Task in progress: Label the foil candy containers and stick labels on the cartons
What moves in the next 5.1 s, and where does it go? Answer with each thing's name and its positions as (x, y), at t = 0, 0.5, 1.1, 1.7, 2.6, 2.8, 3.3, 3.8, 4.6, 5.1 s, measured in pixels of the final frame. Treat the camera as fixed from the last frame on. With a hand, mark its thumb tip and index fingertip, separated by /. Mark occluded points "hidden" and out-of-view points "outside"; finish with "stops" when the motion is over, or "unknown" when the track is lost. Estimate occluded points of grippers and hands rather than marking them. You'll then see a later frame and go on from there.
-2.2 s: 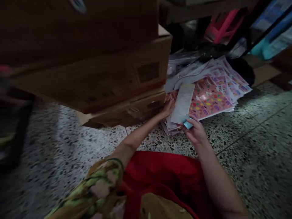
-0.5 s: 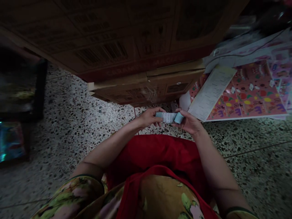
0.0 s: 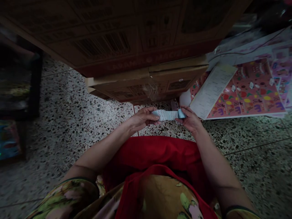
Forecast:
blue-backed roll of number labels: (172, 115) (168, 112) (166, 111) (156, 113) (149, 108) (149, 108) (144, 104) (138, 100) (139, 103) (145, 114)
small white number sticker: hidden hidden hidden hidden (150, 117) (148, 117) (125, 91) (128, 88) (129, 82) (129, 79)
left hand: (161, 119)/(159, 114) (165, 114)/(158, 112) (160, 110)/(158, 106) (150, 113)/(151, 112) (146, 114)/(145, 114) (144, 112)/(142, 115) (121, 93)/(121, 97) (121, 89)/(122, 93) (124, 90)/(102, 75) (137, 113)/(136, 116)
right hand: (181, 110)/(182, 107) (170, 117)/(168, 118) (167, 112)/(166, 112) (153, 114)/(152, 115) (148, 109)/(150, 111) (151, 109)/(152, 110) (144, 109)/(144, 110) (141, 106)/(140, 106) (140, 108)/(143, 105) (145, 114)/(146, 115)

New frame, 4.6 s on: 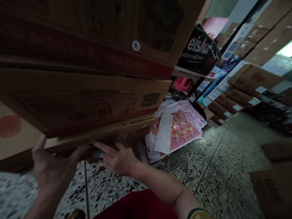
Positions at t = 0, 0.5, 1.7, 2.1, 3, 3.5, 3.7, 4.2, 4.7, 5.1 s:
blue-backed roll of number labels: (99, 155) (111, 164) (102, 182) (103, 190) (111, 168) (107, 160) (107, 159) (108, 156) (107, 175) (99, 183)
small white number sticker: hidden (100, 163) hidden (89, 175) (96, 153) (98, 150) stops
small white number sticker: hidden hidden hidden hidden hidden hidden hidden hidden (103, 173) (91, 179)
left hand: (82, 144)/(49, 131) (101, 166)/(98, 172) (83, 176)/(86, 178) (93, 184)/(99, 176) (96, 151)/(96, 154) (96, 149)/(96, 150) (97, 148)/(96, 151) (97, 148)/(79, 145) (95, 176)/(95, 183) (91, 182)/(89, 176)
right hand: (101, 160)/(104, 157) (110, 165)/(111, 166) (101, 183)/(101, 185) (99, 191)/(102, 190) (109, 168)/(109, 170) (109, 161)/(106, 161) (110, 159)/(106, 159) (110, 157)/(108, 159) (106, 174)/(107, 174) (96, 182)/(96, 181)

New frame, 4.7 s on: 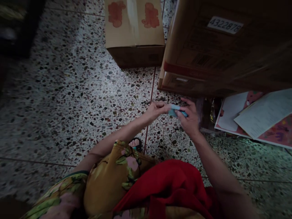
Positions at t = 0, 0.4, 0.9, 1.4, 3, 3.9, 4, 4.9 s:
blue-backed roll of number labels: (177, 112) (169, 113) (168, 113) (167, 114) (166, 113) (178, 99) stops
small white number sticker: (175, 107) (164, 106) (164, 109) (164, 110) (161, 103) hidden hidden hidden
left hand: (171, 105)/(166, 111) (164, 107)/(163, 102) (163, 109)/(163, 110) (162, 110)/(162, 110) (159, 101)/(158, 102) (171, 85)/(174, 86) (172, 85)/(174, 87) (170, 86)/(165, 84)
right hand: (176, 111)/(176, 111) (166, 110)/(166, 110) (166, 112)/(162, 111) (164, 113)/(161, 112) (162, 112)/(162, 105) (176, 97)/(179, 93) (175, 96)/(177, 92) (176, 98)/(181, 98)

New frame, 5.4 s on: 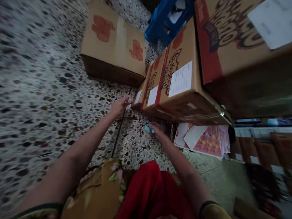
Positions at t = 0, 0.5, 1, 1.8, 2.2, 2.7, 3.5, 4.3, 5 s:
blue-backed roll of number labels: (149, 128) (174, 132) (197, 136) (195, 138) (187, 137) (177, 144) (193, 133) (196, 133) (203, 128)
small white number sticker: hidden hidden hidden hidden hidden hidden hidden (212, 155) (266, 135)
left hand: (129, 104)/(129, 100) (170, 137)/(166, 125) (204, 128)/(184, 127) (187, 140)/(179, 138) (183, 142)/(177, 134) (192, 145)/(185, 141) (191, 140)/(190, 135) (195, 156)/(195, 150) (236, 120)/(226, 123)

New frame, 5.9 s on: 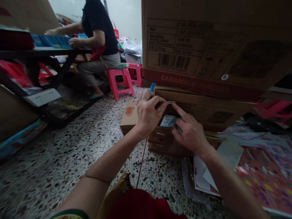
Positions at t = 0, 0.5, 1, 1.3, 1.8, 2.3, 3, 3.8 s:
blue-backed roll of number labels: (171, 122) (169, 121) (177, 141) (174, 144) (175, 144) (176, 139) stops
small white number sticker: hidden hidden hidden hidden hidden (178, 145) (180, 152) (183, 153)
left hand: (166, 101)/(163, 103) (162, 99)/(149, 87) (171, 137)/(173, 133) (173, 135)/(173, 131) (171, 138)/(172, 136) (178, 155)/(182, 151) (177, 163)/(184, 160) (180, 149)/(179, 146)
right hand: (176, 126)/(175, 128) (175, 125)/(174, 128) (177, 138)/(177, 140) (174, 140)/(170, 139) (174, 141)/(168, 137) (175, 138)/(174, 141) stops

